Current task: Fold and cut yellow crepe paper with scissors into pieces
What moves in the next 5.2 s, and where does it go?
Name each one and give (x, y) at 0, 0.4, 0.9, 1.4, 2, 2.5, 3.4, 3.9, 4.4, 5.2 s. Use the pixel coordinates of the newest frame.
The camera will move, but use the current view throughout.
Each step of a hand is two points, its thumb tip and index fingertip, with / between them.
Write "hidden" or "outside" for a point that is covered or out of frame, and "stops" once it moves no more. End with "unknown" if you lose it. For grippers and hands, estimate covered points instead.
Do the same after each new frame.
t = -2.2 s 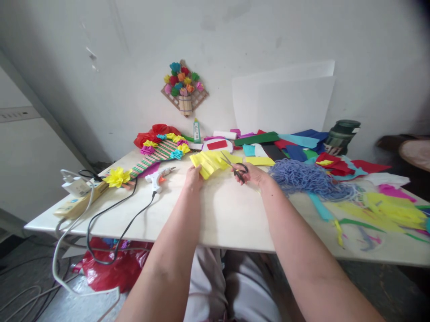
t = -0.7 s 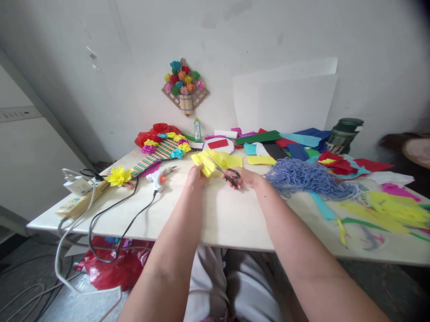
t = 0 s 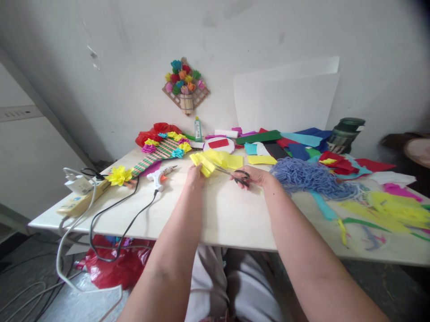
yellow crepe paper sheet: (213, 161) (213, 160) (213, 160) (214, 160) (214, 160) (212, 161) (213, 159) (214, 159) (213, 159) (225, 153)
left hand: (202, 164)/(203, 157) (202, 163)/(203, 157) (208, 163)/(208, 156) (211, 162)/(212, 156) (212, 164)/(212, 157) (211, 165)/(210, 159) (216, 161)/(216, 158) (216, 160)/(218, 160) (214, 160)/(213, 158) (220, 164)/(221, 160)
right hand: (232, 176)/(232, 181) (230, 185)/(230, 182) (215, 166)/(216, 171) (220, 165)/(223, 167) (219, 166)/(221, 172) (212, 171)/(214, 171) (222, 168)/(223, 163) (223, 167)/(223, 164) (224, 159)/(225, 162) (237, 152)/(232, 148)

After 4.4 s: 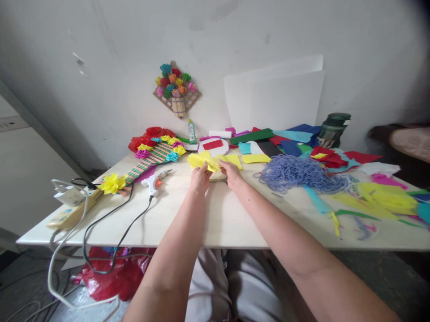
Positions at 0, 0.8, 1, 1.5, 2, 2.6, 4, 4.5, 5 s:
yellow crepe paper sheet: (207, 161) (219, 154) (218, 154) (214, 163) (212, 164) stops
black-handled scissors: (220, 181) (220, 181) (220, 181) (220, 181) (227, 180) (231, 178) (221, 175) stops
left hand: (208, 162)/(207, 160) (214, 165)/(215, 161) (212, 165)/(212, 161) (207, 166)/(207, 163) (203, 166)/(203, 163) (198, 166)/(198, 163) (201, 167)/(200, 162) stops
right hand: (218, 160)/(219, 164) (230, 153)/(226, 149) (232, 152)/(230, 144) (230, 168)/(227, 166) (236, 184)/(226, 179) (235, 183)/(231, 180) (220, 178)/(224, 181) stops

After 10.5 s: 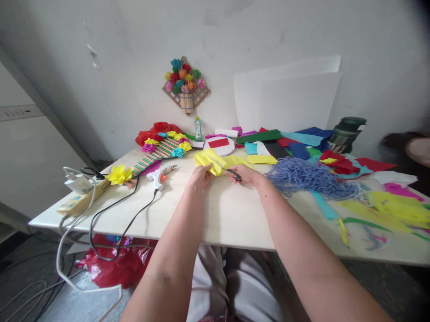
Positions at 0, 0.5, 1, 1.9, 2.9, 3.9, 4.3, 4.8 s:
right hand: (224, 174)/(231, 178) (224, 175)/(230, 178) (224, 172)/(230, 177) (223, 175)/(229, 178) (222, 175)/(222, 166) (222, 172)/(228, 177) stops

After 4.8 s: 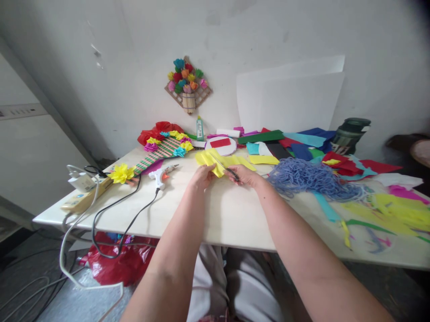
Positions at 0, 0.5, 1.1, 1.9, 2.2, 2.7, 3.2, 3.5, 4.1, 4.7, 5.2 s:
left hand: (217, 165)/(218, 161) (215, 165)/(216, 161) (213, 163)/(216, 160) (209, 161)/(209, 157) (210, 161)/(209, 157) (212, 162)/(212, 158) (211, 162)/(211, 158) (210, 162)/(210, 158) (210, 162)/(210, 157) (214, 162)/(214, 158) (214, 162)/(214, 159)

